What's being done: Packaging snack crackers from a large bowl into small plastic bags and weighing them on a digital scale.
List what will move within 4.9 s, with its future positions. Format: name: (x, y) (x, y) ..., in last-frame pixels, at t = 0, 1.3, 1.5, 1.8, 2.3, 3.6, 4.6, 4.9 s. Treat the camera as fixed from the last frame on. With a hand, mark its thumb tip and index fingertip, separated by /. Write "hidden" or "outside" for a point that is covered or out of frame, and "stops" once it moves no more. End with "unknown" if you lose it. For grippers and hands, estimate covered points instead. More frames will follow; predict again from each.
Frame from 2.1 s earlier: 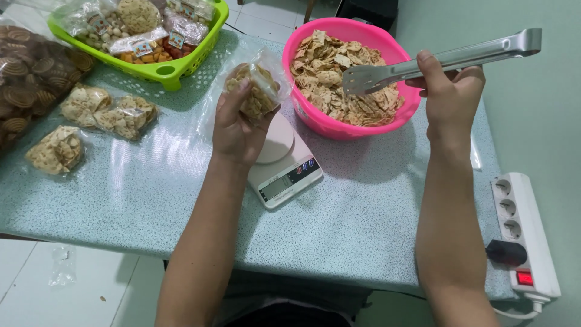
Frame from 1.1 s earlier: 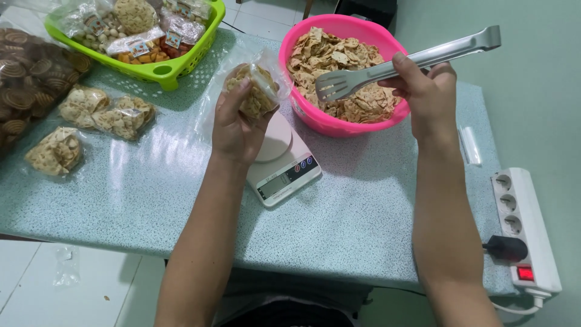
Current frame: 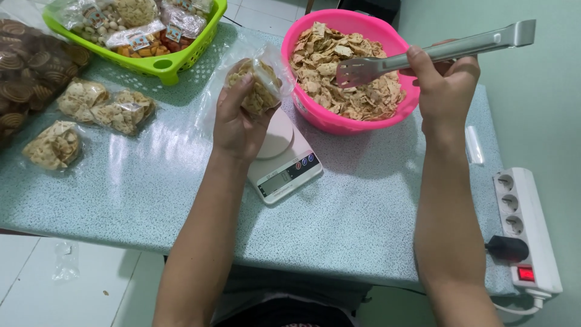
metal tongs: (434, 55) (416, 60) (422, 58) (421, 58) (448, 50) (445, 57) (425, 59) (420, 60)
left hand: (250, 77)/(249, 62) (253, 78)/(260, 64) (257, 78)/(263, 68) (254, 75)/(254, 68) stops
right hand: (410, 47)/(420, 56) (390, 52)/(397, 59) (396, 49)/(403, 57) (392, 52)/(402, 62) (420, 42)/(434, 48) (431, 43)/(437, 52) (410, 48)/(419, 53) (406, 50)/(412, 56)

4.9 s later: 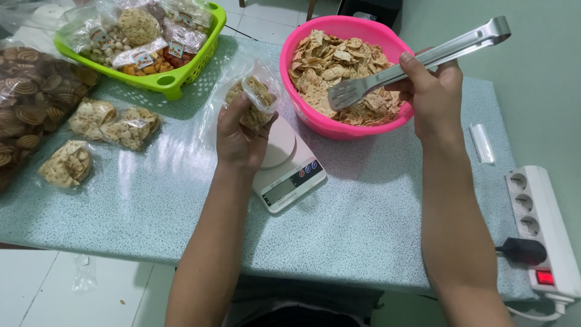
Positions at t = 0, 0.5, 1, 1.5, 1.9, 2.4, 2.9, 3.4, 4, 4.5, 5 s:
metal tongs: (418, 64) (467, 48) (444, 94) (441, 82) (430, 80) (415, 87) (450, 61) (387, 78) (405, 68) (394, 69) (379, 78)
small clear bag of crackers: (251, 99) (252, 102) (256, 102) (262, 110) (271, 117) (277, 120) (259, 98) (256, 102) (258, 103) (257, 104) (253, 96)
round speckled cracker: (322, 100) (329, 35) (289, 74) (286, 86) (289, 107) hidden hidden hidden hidden hidden hidden
left hand: (247, 96)/(252, 81) (251, 96)/(251, 82) (264, 100)/(257, 83) (268, 107)/(261, 90) (266, 113)/(274, 88) (283, 123)/(274, 95) (261, 102)/(254, 73) (258, 96)/(247, 78) (262, 97)/(249, 81) (261, 98)/(247, 82) (256, 99)/(241, 71)
right hand: (404, 54)/(410, 60) (472, 41)/(492, 36) (410, 94)/(461, 72) (417, 80)/(458, 61) (419, 77)/(451, 57) (369, 97)/(396, 71) (439, 66)/(472, 45) (355, 91)/(382, 54) (377, 76)/(394, 49) (366, 75)/(383, 49) (350, 95)/(371, 61)

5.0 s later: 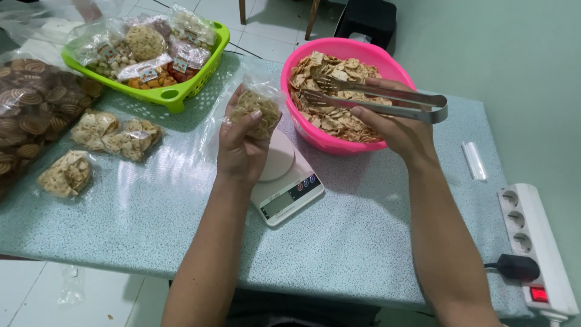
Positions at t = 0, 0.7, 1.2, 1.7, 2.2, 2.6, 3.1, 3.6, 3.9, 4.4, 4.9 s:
metal tongs: (377, 97) (399, 86) (392, 93) (401, 74) (361, 84) (388, 81) (431, 68) (421, 74) (442, 69) (424, 76) (447, 67)
right hand: (348, 112)/(368, 81) (375, 97)/(410, 69) (387, 106)/(399, 77) (395, 81)/(410, 67) (351, 92)/(359, 90) (385, 80)/(392, 81) (447, 61)/(443, 70) (439, 64)/(432, 72) (449, 60)/(450, 64) (435, 70)/(436, 77) (465, 62)/(461, 74)

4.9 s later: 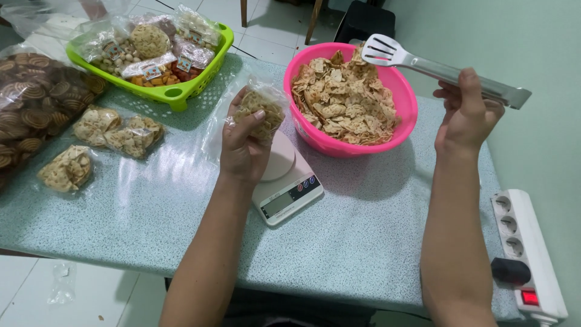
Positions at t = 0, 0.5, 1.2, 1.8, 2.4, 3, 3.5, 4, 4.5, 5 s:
metal tongs: (445, 74) (422, 78) (417, 86) (406, 89) (440, 74) (433, 81) (425, 86) (406, 102) (410, 106) (433, 94)
small clear bag of crackers: (260, 113) (259, 113) (259, 112) (257, 112) (259, 112) (269, 119) (273, 119) (269, 122) (276, 127) (259, 139)
round speckled cracker: hidden hidden hidden hidden (335, 57) (302, 72) (296, 82) (285, 108) hidden hidden
left hand: (263, 116)/(247, 86) (261, 116)/(247, 87) (261, 116)/(246, 86) (261, 117)/(246, 86) (262, 117)/(248, 86) (274, 123)/(259, 90) (277, 124)/(266, 91) (275, 125)/(262, 91) (282, 136)/(275, 100) (264, 139)/(252, 111)
right hand: (463, 70)/(458, 81) (443, 70)/(437, 82) (430, 74)/(430, 87) (424, 76)/(422, 86) (468, 67)/(447, 78) (469, 78)/(447, 75) (451, 83)/(439, 78) (428, 95)/(417, 89) (424, 100)/(415, 92) (458, 84)/(441, 84)

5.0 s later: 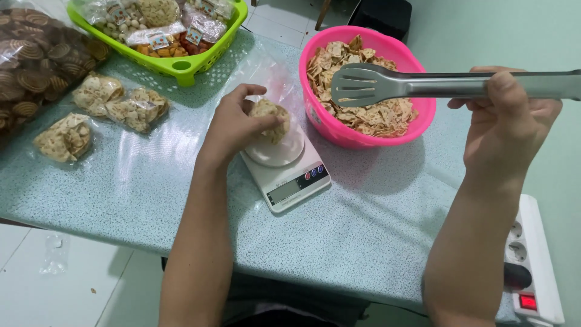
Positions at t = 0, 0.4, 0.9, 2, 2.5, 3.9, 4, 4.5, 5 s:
metal tongs: (463, 85) (462, 81) (459, 85) (309, 178) (399, 185) (472, 171) (474, 171) (474, 181) (467, 168)
small clear bag of crackers: (271, 121) (274, 127) (274, 127) (248, 83) (243, 76) (276, 128) stops
left hand: (275, 121)/(263, 91) (250, 78)/(219, 54) (253, 91)/(242, 69) (261, 85)/(233, 60) (258, 84)/(229, 59) (256, 87)/(255, 62) (230, 78)/(235, 58) (211, 77)/(218, 61) (290, 144)/(288, 90)
right hand: (494, 76)/(472, 76) (503, 74)/(486, 82) (504, 79)/(482, 85) (321, 202)/(330, 195) (377, 209)/(362, 184) (445, 186)/(444, 151) (449, 186)/(448, 152) (444, 198)/(445, 162) (460, 171)/(441, 145)

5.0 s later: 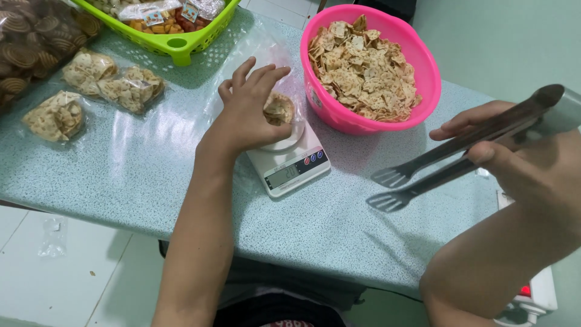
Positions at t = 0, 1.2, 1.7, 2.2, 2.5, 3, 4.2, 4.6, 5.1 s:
metal tongs: (472, 153) (426, 62) (418, 68) stops
small clear bag of crackers: (277, 109) (284, 116) (267, 76) (207, 66) (209, 63) (241, 74) (315, 163) (313, 173) (309, 166)
left hand: (290, 127)/(289, 70) (293, 124)/(307, 110) (268, 61)/(267, 65) (187, 43)/(192, 52) (189, 41)/(196, 50) (217, 48)/(220, 57) (318, 177)/(331, 144) (312, 185)/(333, 159) (305, 180)/(326, 158)
right hand: (466, 155)/(447, 129) (516, 52)/(486, 54) (505, 81)/(481, 83) (256, 277)/(219, 232) (264, 306)/(225, 269) (290, 206)/(291, 182) (352, 154)/(325, 140) (344, 157)/(339, 146) (359, 157)/(363, 153)

